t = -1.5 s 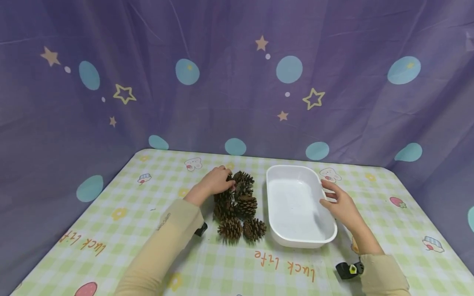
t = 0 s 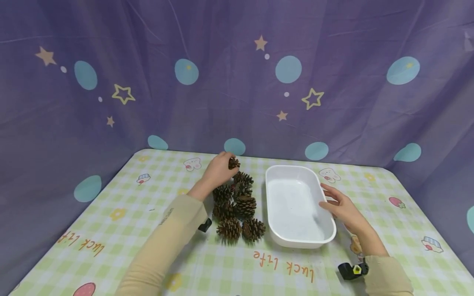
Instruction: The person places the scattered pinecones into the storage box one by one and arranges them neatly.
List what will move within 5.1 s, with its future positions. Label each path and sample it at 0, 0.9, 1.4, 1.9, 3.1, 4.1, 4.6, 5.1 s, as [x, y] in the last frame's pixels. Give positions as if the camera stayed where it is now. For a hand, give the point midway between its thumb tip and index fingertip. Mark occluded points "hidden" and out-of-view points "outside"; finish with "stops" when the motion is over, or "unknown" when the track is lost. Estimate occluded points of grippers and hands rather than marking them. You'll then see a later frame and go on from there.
brown pinecone: [233, 164] [257, 159] [274, 160] [289, 164] [295, 181] [301, 183] stops
left hand: [232, 162] [258, 158] [274, 159] [290, 163] [296, 179] [296, 179] [293, 177] [276, 169]

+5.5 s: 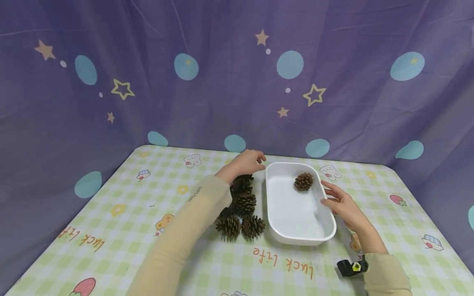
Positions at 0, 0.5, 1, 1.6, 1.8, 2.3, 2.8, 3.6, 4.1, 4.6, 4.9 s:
brown pinecone: [244, 180] [244, 180] [244, 172] [244, 170] [244, 169] [243, 167] [243, 166] [248, 163] [256, 162] [269, 162] [276, 165]
left hand: [261, 164] [248, 170] [245, 171] [243, 171] [242, 169] [241, 169] [242, 167] [249, 161] [257, 159] [271, 159] [278, 162]

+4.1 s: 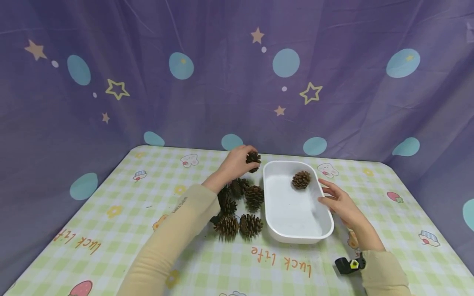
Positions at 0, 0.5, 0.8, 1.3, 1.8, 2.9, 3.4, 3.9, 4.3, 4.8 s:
brown pinecone: [253, 161] [266, 161] [273, 164] [279, 170] [280, 175] stops
left hand: [254, 158] [267, 158] [275, 161] [281, 166] [280, 172] [278, 173] [272, 166] [256, 162] [247, 166] [245, 178]

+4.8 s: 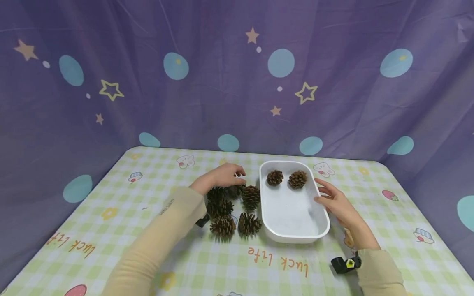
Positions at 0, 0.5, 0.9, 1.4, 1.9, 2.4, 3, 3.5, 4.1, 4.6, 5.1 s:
brown pinecone: [235, 190] [235, 187] [235, 184] [237, 176] [243, 169] [256, 169] [278, 179] [292, 187] [296, 192] stops
left hand: [241, 179] [240, 182] [240, 180] [240, 173] [246, 166] [258, 167] [280, 178] [294, 185] [298, 192] stops

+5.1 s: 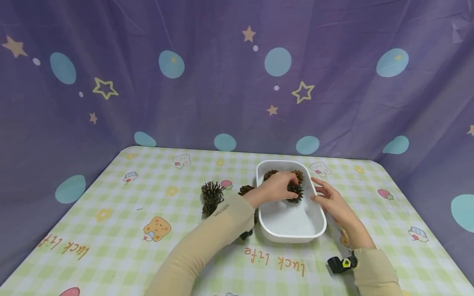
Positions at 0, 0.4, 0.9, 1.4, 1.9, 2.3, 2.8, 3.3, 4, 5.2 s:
left hand: [293, 190] [294, 191] [295, 190] [281, 184] [263, 177] [251, 182] [248, 193] [246, 188] [247, 184] [245, 180]

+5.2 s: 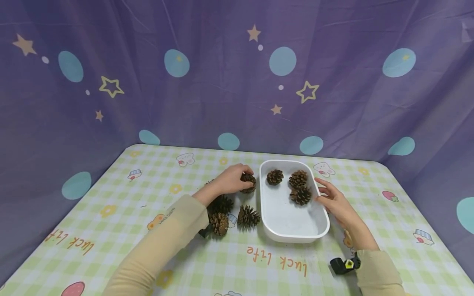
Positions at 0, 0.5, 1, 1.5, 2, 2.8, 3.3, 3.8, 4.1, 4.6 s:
brown pinecone: [247, 183] [251, 174] [264, 173] [275, 180] [278, 188] [280, 190] [279, 190] [275, 191] stops
left hand: [249, 179] [253, 169] [266, 166] [278, 174] [281, 184] [283, 187] [282, 189] [278, 184] [272, 179] [251, 172]

